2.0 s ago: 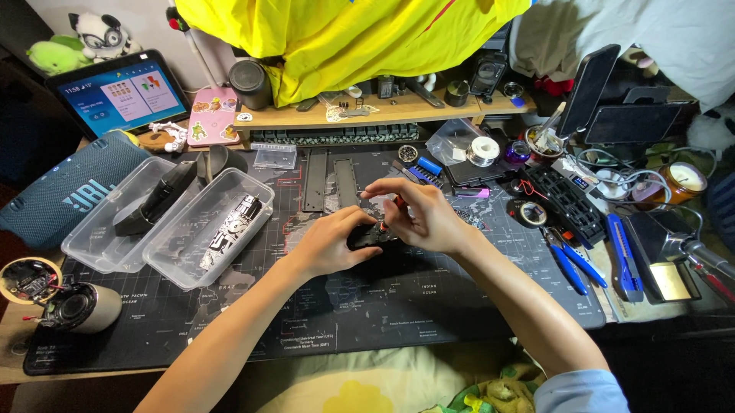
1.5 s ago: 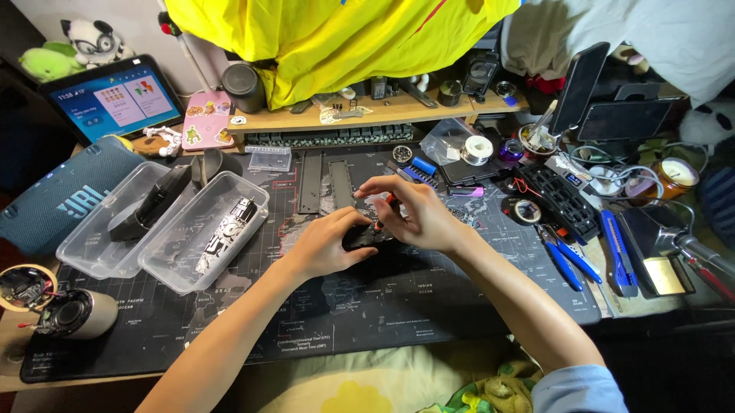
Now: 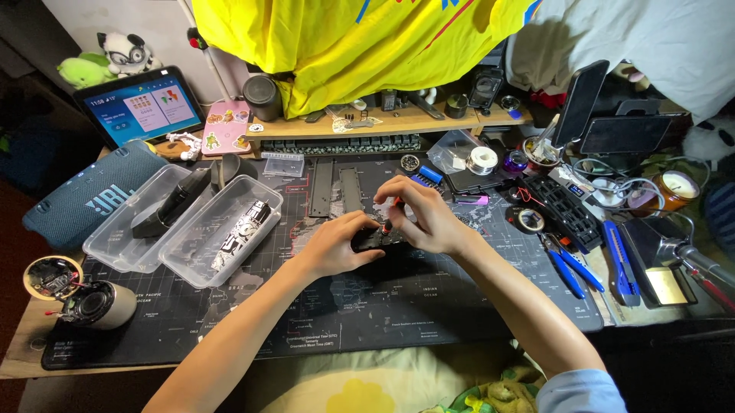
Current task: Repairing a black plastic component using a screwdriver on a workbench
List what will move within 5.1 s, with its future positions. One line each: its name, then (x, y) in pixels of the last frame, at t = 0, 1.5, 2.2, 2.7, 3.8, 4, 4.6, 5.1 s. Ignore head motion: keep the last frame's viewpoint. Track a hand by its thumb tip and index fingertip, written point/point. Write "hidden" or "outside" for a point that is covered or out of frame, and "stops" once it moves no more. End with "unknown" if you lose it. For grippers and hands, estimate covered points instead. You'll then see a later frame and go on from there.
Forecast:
red and black precision screwdriver: (394, 215) (423, 170) (428, 154) (430, 154) (420, 195) (420, 194) (414, 200) (405, 212)
black plastic component: (376, 239) (391, 235) (391, 235) (391, 235) (394, 235) (393, 234) (388, 238) (384, 240)
left hand: (379, 254)/(376, 228) (337, 187)/(330, 190) (343, 204)/(348, 205) (352, 217)/(350, 211) (385, 257)/(387, 224) (382, 250)/(384, 222) (378, 264)/(380, 225) (373, 263)/(381, 229)
right hand: (392, 207)/(376, 201) (444, 145)/(439, 138) (456, 133)/(455, 125) (454, 133)/(452, 126) (414, 169)/(408, 162) (412, 168)/(407, 165) (399, 178)/(395, 173) (409, 184)/(393, 199)

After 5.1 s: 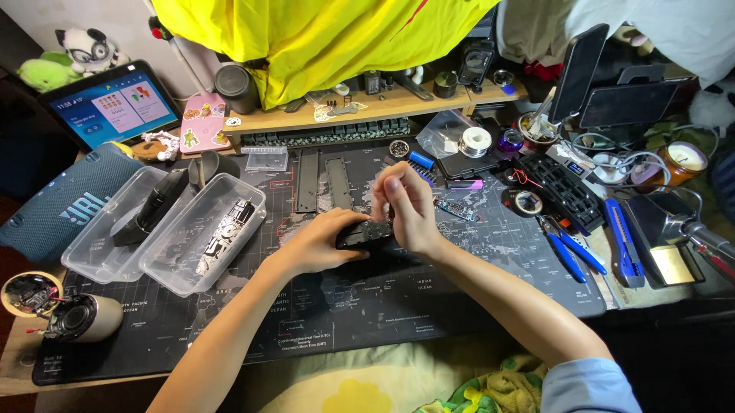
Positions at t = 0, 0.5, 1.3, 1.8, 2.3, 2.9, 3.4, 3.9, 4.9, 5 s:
right hand: (392, 176)/(377, 192) (390, 173)/(384, 205) (383, 187)/(401, 204) (381, 182)/(368, 174) (368, 205)/(365, 207) (377, 206)/(381, 209) (381, 205)/(375, 207) (381, 210)/(366, 208) (394, 207)/(389, 208) (394, 206)/(392, 207)

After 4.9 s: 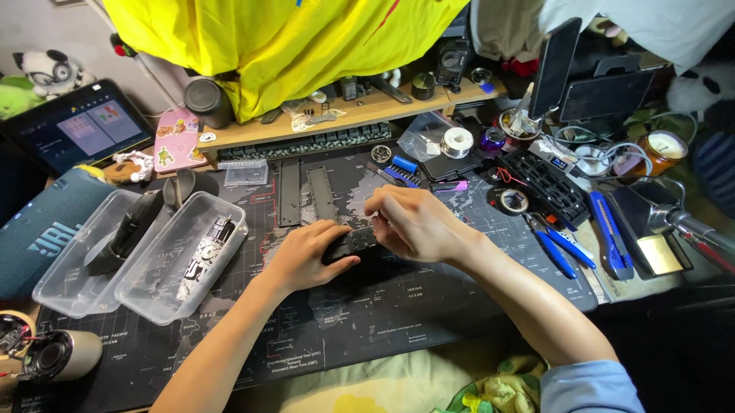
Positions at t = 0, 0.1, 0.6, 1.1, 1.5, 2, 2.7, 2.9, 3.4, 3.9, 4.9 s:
right hand: (374, 218)/(369, 220) (374, 217)/(372, 218) (376, 210)/(370, 208) (382, 213)/(378, 204) (385, 197)/(381, 186) (388, 203)/(380, 189) (383, 203)/(372, 198) (385, 208)/(372, 204) (382, 208)/(371, 199) (384, 212)/(362, 208) (377, 206)/(358, 196)

